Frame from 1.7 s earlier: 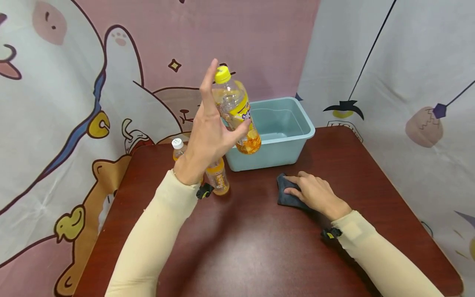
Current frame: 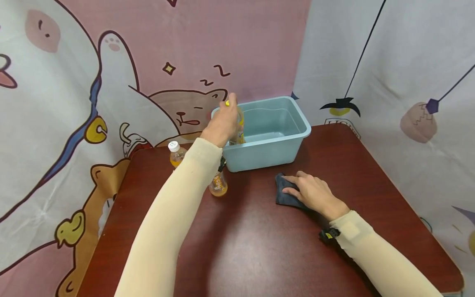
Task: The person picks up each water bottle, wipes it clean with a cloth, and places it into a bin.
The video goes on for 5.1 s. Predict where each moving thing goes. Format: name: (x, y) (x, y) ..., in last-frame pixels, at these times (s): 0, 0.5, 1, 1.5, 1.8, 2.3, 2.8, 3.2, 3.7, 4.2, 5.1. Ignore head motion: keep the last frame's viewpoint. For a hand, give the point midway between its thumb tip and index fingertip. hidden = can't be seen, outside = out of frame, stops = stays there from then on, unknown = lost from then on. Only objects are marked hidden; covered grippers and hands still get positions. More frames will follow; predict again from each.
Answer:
yellow-capped plastic bottle: (238, 130) (236, 134) (233, 136) (230, 134) (228, 129) (228, 128) (229, 130) (227, 127) (222, 127) stops
left hand: (245, 115) (242, 130) (239, 130) (236, 123) (232, 114) (229, 109) (229, 111) (229, 108) (227, 109) (222, 145) (228, 161)

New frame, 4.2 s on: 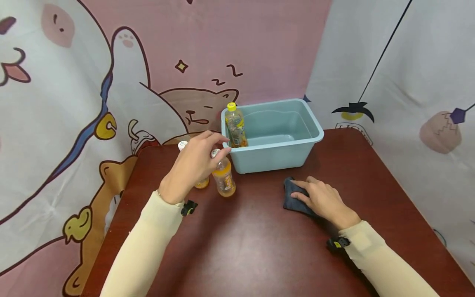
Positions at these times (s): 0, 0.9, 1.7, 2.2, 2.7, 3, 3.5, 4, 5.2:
white-capped bottle with orange label: (223, 175) (235, 180) (239, 182) stops
dark gray cloth: (298, 198) (298, 198) (287, 191) (265, 182) (254, 181) (257, 186) (263, 197) (263, 202) (263, 191)
left hand: (234, 146) (240, 163) (244, 166) stops
right hand: (297, 190) (298, 189) (282, 180) (263, 168) (251, 171) (254, 176) (257, 190) (258, 196) (257, 178)

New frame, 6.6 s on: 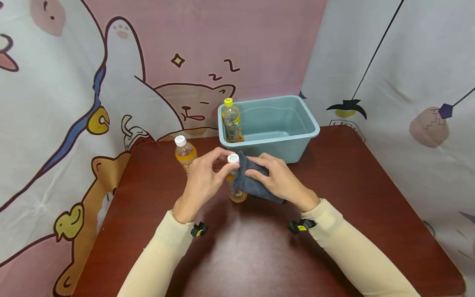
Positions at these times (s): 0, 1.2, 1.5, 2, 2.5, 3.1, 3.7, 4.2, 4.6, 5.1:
dark gray cloth: (255, 178) (260, 197) (260, 199) (260, 197) (253, 187) (256, 188) (259, 201) (261, 205) (261, 205) (260, 196)
right hand: (250, 167) (253, 184) (253, 187) (251, 185) (250, 172) (251, 173) (252, 189) (253, 194) (253, 192) (250, 183)

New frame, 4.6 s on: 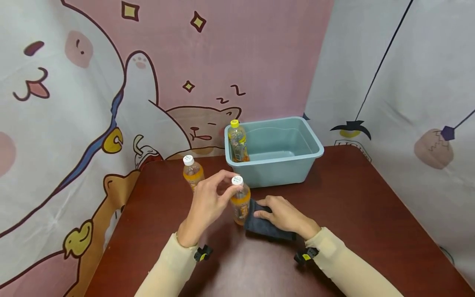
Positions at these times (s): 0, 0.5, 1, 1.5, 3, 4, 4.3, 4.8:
dark gray cloth: (266, 223) (265, 214) (263, 205) (258, 199) (260, 201) (265, 219) stops
right hand: (258, 209) (255, 200) (256, 191) (252, 184) (254, 187) (256, 207) (257, 213) (258, 207)

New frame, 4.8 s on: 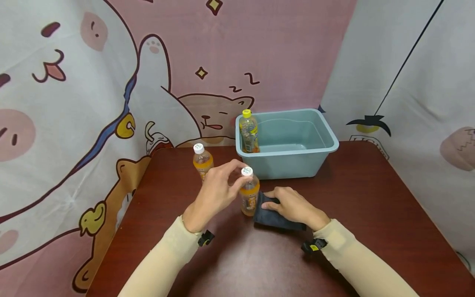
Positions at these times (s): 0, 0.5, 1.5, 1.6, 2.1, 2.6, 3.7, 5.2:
dark gray cloth: (275, 214) (273, 206) (266, 192) (267, 192) (268, 193) (273, 202) (275, 215) (290, 199)
right hand: (268, 200) (265, 192) (262, 177) (262, 178) (263, 179) (266, 189) (265, 205) (282, 185)

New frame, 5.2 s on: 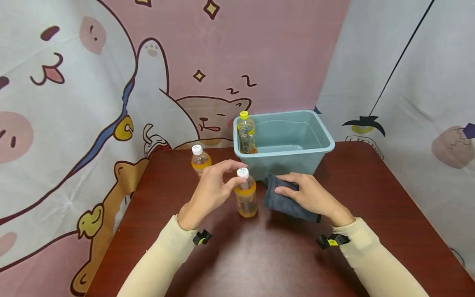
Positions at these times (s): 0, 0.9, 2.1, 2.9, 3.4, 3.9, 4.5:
dark gray cloth: (288, 199) (266, 195) (271, 212) (273, 217) (273, 212) (273, 203) (266, 195)
right hand: (279, 185) (261, 182) (264, 199) (263, 206) (263, 198) (265, 188) (259, 180)

